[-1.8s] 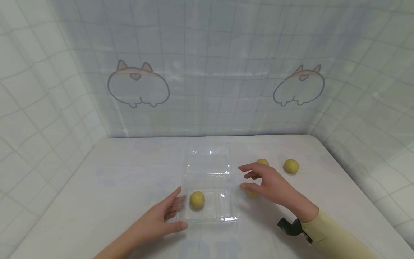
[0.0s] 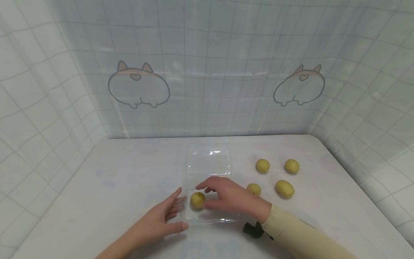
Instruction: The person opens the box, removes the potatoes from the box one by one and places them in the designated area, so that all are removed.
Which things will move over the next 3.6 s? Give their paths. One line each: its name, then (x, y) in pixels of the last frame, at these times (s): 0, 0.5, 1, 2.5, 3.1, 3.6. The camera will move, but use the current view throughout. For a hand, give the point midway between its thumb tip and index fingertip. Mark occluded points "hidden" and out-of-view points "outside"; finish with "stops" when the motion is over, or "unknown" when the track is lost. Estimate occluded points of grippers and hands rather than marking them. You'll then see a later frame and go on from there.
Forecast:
small yellow potato: (197, 200) (198, 200) (198, 201) (201, 199) (203, 192) (216, 183)
right hand: (193, 199) (190, 203) (191, 205) (193, 202) (195, 194) (207, 187)

